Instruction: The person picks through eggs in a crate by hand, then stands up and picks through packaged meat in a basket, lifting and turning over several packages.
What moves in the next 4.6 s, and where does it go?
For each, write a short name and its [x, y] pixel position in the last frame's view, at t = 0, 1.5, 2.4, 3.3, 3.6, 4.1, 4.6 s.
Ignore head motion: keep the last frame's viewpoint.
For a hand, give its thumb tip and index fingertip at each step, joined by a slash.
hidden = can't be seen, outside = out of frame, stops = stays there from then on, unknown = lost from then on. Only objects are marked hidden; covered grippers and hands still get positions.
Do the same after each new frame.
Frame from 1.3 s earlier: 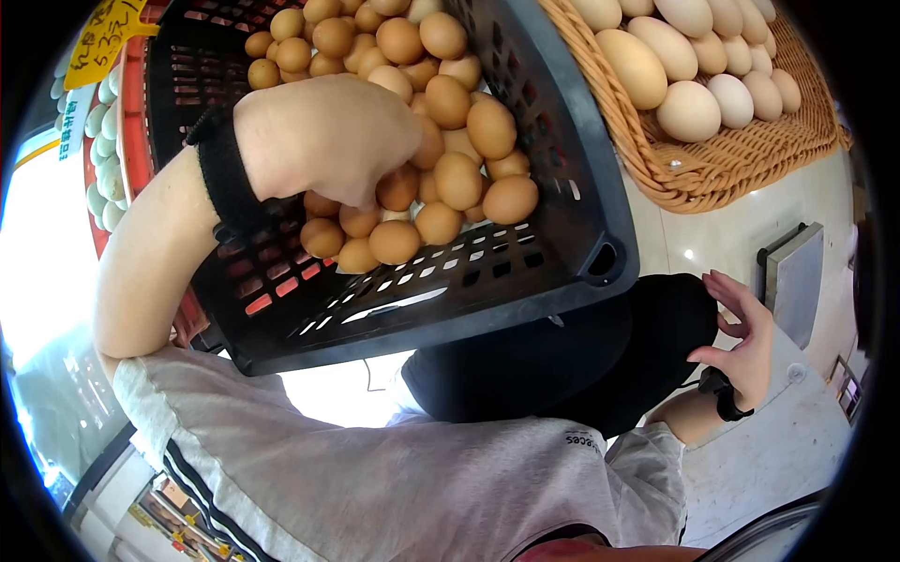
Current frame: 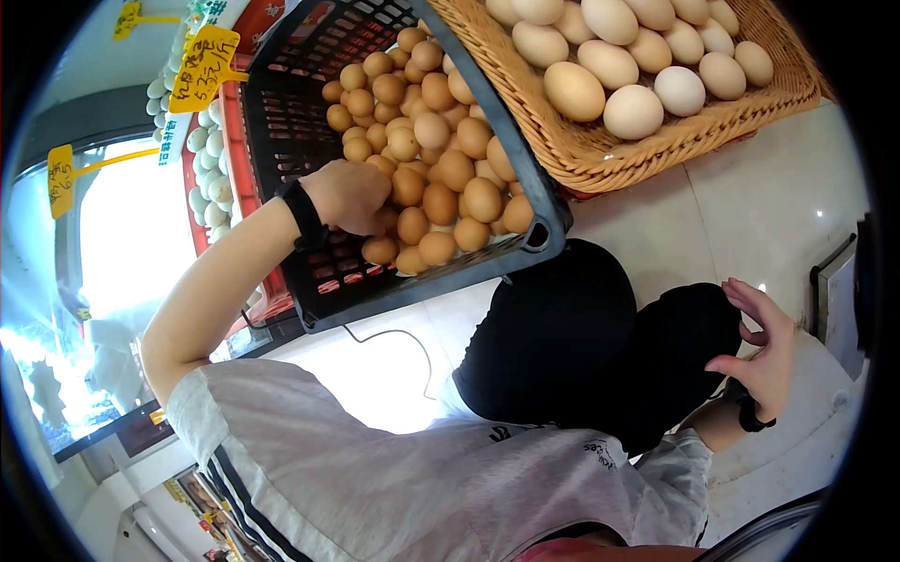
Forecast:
left hand: [383, 222]/[358, 213] [366, 221]/[362, 208] [397, 34]/[402, 23] [394, 29]/[400, 19] [399, 29]/[404, 19] [415, 35]/[407, 36] [398, 45]/[401, 32]

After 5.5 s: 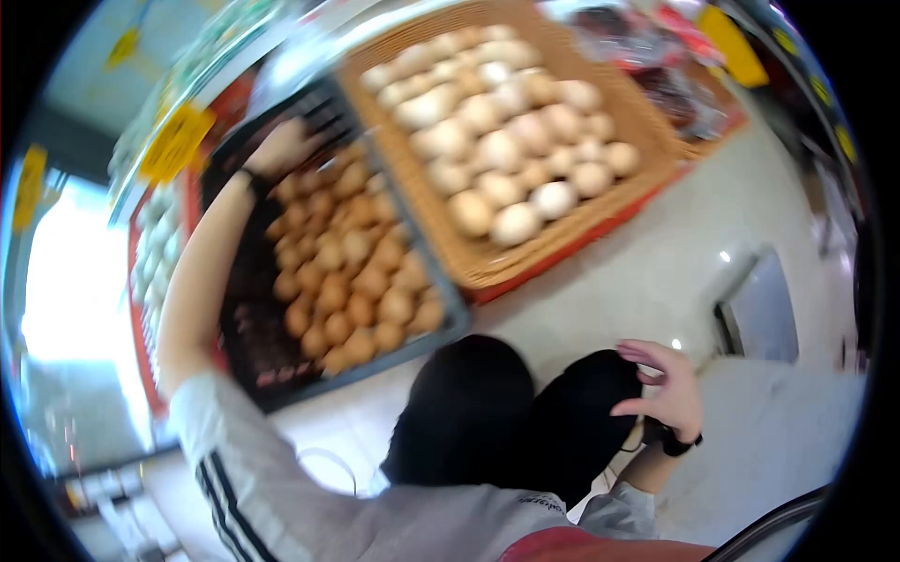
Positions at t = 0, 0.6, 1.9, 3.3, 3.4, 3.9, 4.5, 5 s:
dark meat package with white-backed red header: [605, 25] [605, 25] [605, 25] [605, 25] [605, 25] [605, 25] outside hidden
left hand: [327, 139]/[317, 148] [316, 171]/[308, 167] [526, 518]/[529, 384] unknown
right hand: [612, 414]/[625, 345] [603, 407]/[617, 333] [662, 398]/[670, 342] unknown

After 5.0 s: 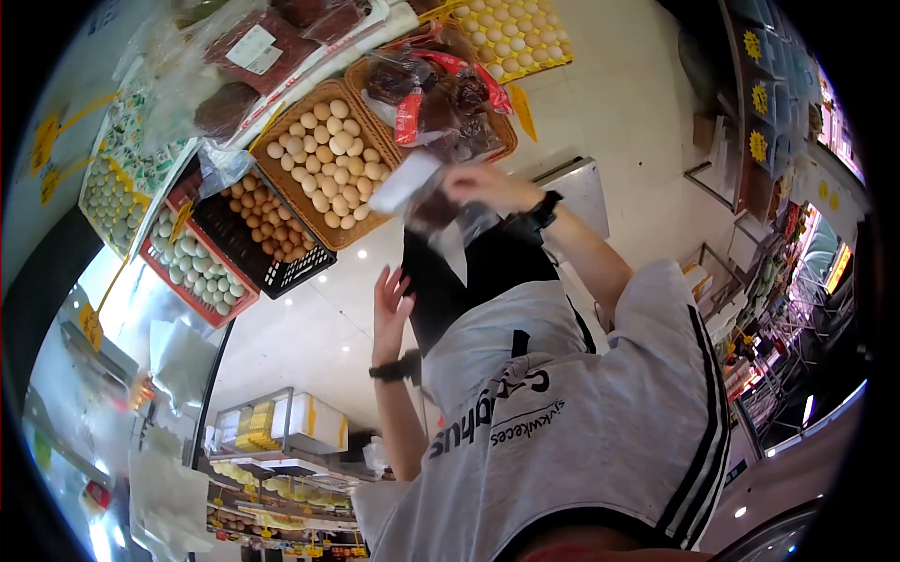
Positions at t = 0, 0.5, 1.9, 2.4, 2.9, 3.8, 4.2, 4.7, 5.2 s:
dark meat package with white-backed red header: [426, 202] [405, 276] [438, 284] [418, 206] [450, 214] [416, 236] [418, 277] [396, 284] [370, 289]
brown meat package with red header: [433, 112] [426, 118] [425, 103] [423, 132] [443, 129] [441, 185] [439, 212] [436, 211] [437, 238]
left hand: [408, 295]/[392, 271] [414, 288]/[406, 273] [446, 297]/[435, 277] [437, 218]/[413, 177] [431, 201]/[441, 192] [395, 205]/[424, 212] [384, 231]/[413, 248] [383, 249]/[399, 243] [364, 262]/[380, 250]
right hand: [451, 197]/[452, 199] [425, 113]/[426, 88] [436, 100]/[433, 83] [438, 120]/[431, 114] [460, 102]/[448, 102] [434, 158]/[438, 159] [467, 210]/[473, 197] [469, 218]/[474, 206] [491, 254]/[483, 254]

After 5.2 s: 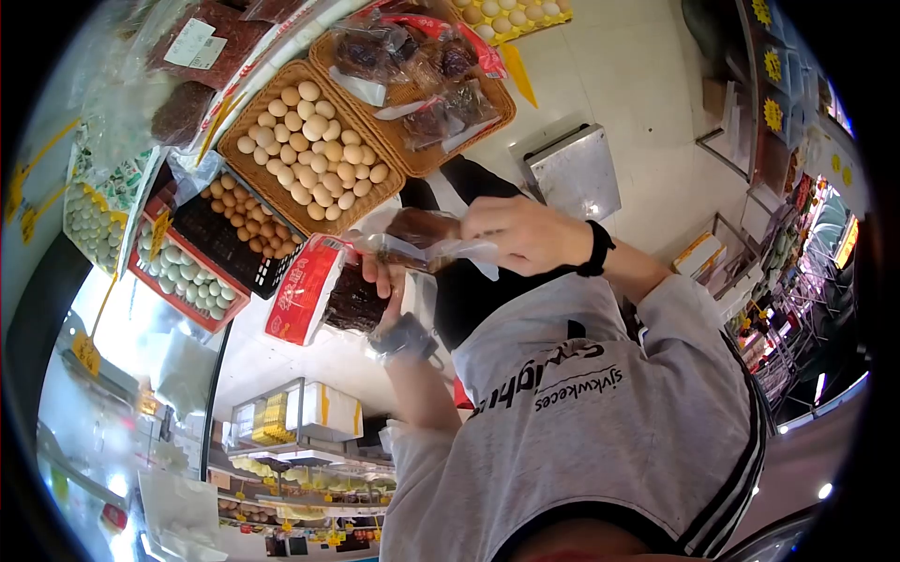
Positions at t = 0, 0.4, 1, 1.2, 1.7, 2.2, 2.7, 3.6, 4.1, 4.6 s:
dark meat package with white-backed red header: [347, 298] [361, 292] [423, 275] [429, 267] [437, 271] [398, 240] [385, 106] [433, 50] stops
brown meat package with red header: [419, 235] [433, 200] [442, 184] [430, 164] [444, 187] [370, 70] [359, 65] [384, 81] stops
left hand: [337, 268]/[353, 253] [354, 258]/[386, 245] [412, 221]/[424, 210] [390, 211]/[401, 207] [403, 223]/[400, 216] [372, 221]/[359, 216] [357, 111]/[369, 113] [405, 106]/[384, 78] [403, 113]/[393, 80] [401, 114]/[384, 80]
right hand: [485, 254]/[474, 255] [473, 158]/[478, 168] [499, 152]/[504, 166] [490, 140]/[481, 149] [462, 225]/[416, 181] [361, 82]/[363, 57] [393, 66]/[395, 54] [448, 64]/[449, 45] [367, 49]/[358, 31] [372, 20]/[369, 14]

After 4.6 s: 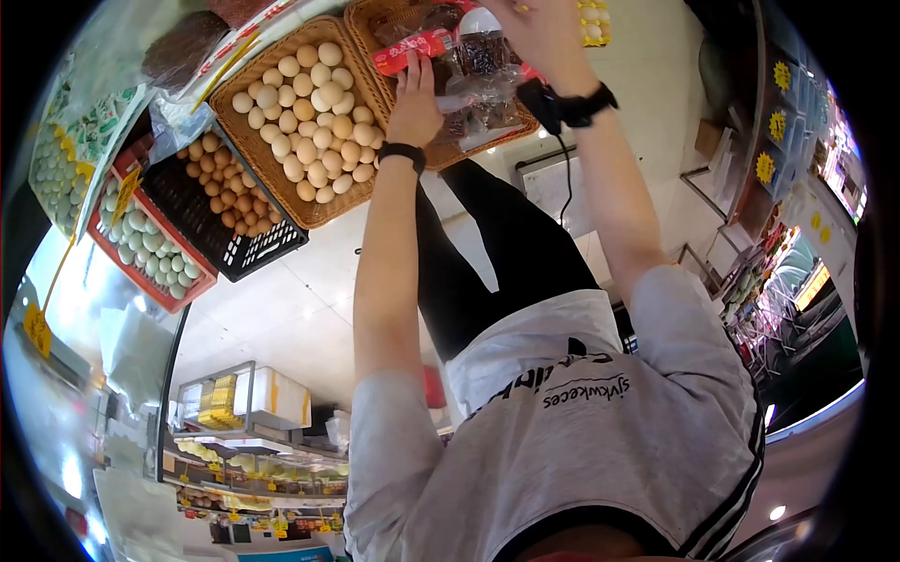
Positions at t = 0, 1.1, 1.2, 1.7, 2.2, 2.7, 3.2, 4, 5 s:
brown meat package with red header: [419, 66] [436, 51] [436, 51] hidden hidden hidden [456, 122] [485, 141] [483, 158]
dark meat package with red header: hidden [472, 99] [470, 99] [450, 95] [406, 45] [411, 40] [404, 34] stops
left hand: [433, 102]/[424, 61] [440, 83]/[455, 77] [448, 86]/[448, 74] [437, 90]/[419, 65] [401, 36]/[374, 27] [424, 74]/[425, 32] [464, 153]/[444, 158] [475, 147]/[448, 118] [437, 137]/[433, 136]
right hand: outside [501, 154]/[494, 146] [502, 156]/[494, 149] [470, 73]/[475, 46] [488, 64]/[504, 28] [471, 105]/[454, 80] [487, 132]/[494, 126] [528, 173]/[530, 167] [527, 160]/[516, 140]

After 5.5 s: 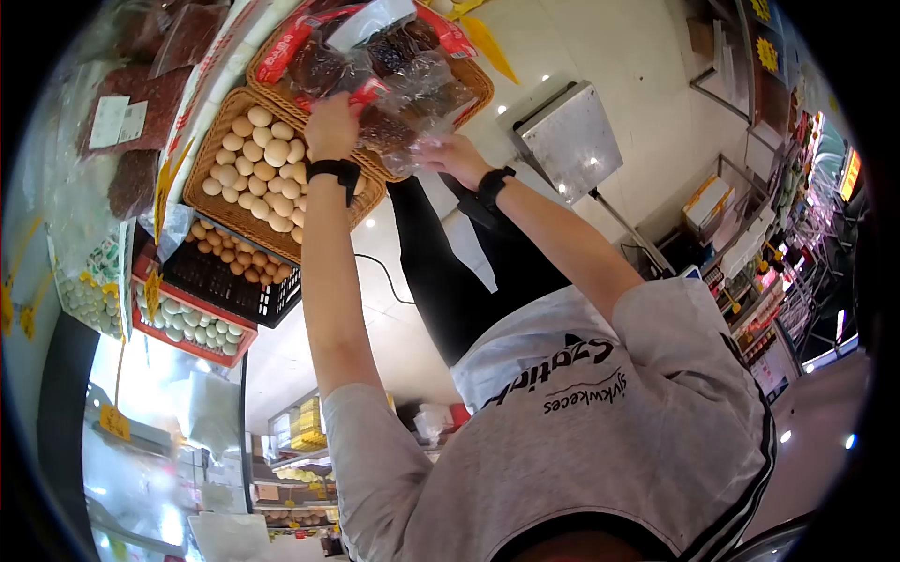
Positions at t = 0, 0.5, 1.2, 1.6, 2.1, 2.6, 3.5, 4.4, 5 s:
dark meat package with white-backed red header: [388, 44] [388, 44] [388, 44] [388, 44] [388, 44] [388, 44] [364, 43] stops
brown meat package with red header: [384, 126] [394, 122] [402, 133] [399, 127] hidden hidden hidden hidden hidden
brown meat slab in clear package: [437, 103] [443, 100] [456, 110] [467, 114] [462, 93] [458, 76] [440, 102] stops
left hand: [359, 104]/[348, 103] [363, 105]/[352, 94] [398, 130]/[408, 111] [484, 158]/[480, 114] [430, 93]/[437, 79] [420, 72]/[420, 66] [390, 54]/[363, 49] [380, 65]/[363, 64] [380, 61]/[370, 59]
right hand: [424, 151]/[417, 143] [466, 104]/[475, 116] [501, 134]/[507, 136] [493, 130]/[500, 131] [486, 107]/[483, 119] [445, 140]/[439, 120] [398, 39]/[386, 39] [416, 50]/[409, 44] [427, 23]/[422, 24]

